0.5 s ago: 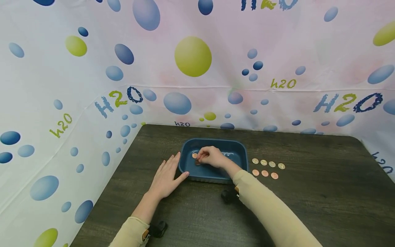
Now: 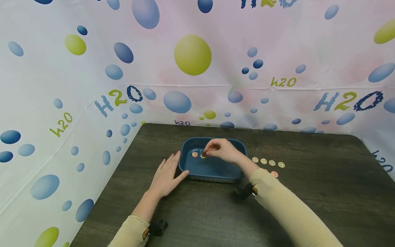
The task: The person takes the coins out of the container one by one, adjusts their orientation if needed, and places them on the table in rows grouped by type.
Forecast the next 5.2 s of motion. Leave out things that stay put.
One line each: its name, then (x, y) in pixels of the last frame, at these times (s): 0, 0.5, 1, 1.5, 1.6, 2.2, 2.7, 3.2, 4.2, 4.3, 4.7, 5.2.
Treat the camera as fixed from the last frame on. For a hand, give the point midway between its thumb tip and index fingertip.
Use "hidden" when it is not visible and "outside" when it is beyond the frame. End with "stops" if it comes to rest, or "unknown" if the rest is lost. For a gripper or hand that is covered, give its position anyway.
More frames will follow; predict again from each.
copper coin: (204, 154) (237, 150) (272, 157) (282, 170) (282, 171) (284, 175) stops
right hand: (206, 153) (239, 149) (273, 156) (284, 168) (285, 170) (285, 174) (286, 174) (280, 166) (219, 147) (214, 147) (199, 150) (195, 154)

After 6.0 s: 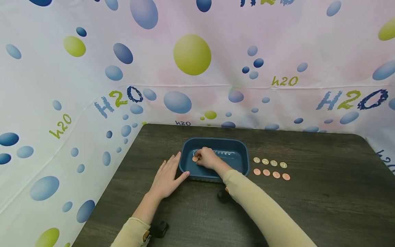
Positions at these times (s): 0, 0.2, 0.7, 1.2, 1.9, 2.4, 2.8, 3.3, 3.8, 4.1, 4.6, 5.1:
copper coin: (195, 158) (194, 161) (194, 163) (193, 161) (206, 159) (243, 153) (286, 166) (296, 173) (298, 177) stops
right hand: (194, 161) (195, 162) (194, 165) (193, 164) (206, 158) (245, 152) (287, 163) (297, 171) (300, 175) (300, 176) (299, 174) (267, 159)

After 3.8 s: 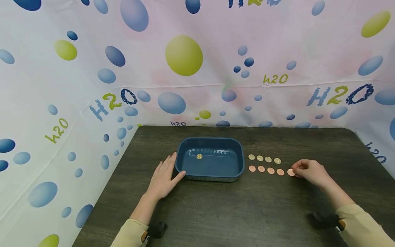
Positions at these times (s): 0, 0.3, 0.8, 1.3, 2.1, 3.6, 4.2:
right hand: (293, 170) (293, 171) (292, 170) (261, 156) (203, 150) (197, 157) (199, 160)

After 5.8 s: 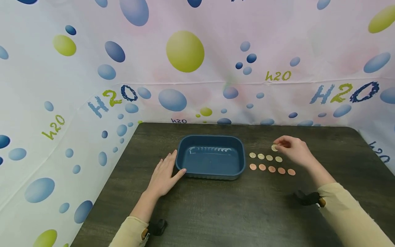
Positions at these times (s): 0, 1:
gold coin: (275, 148) (288, 160)
right hand: (274, 145) (287, 159)

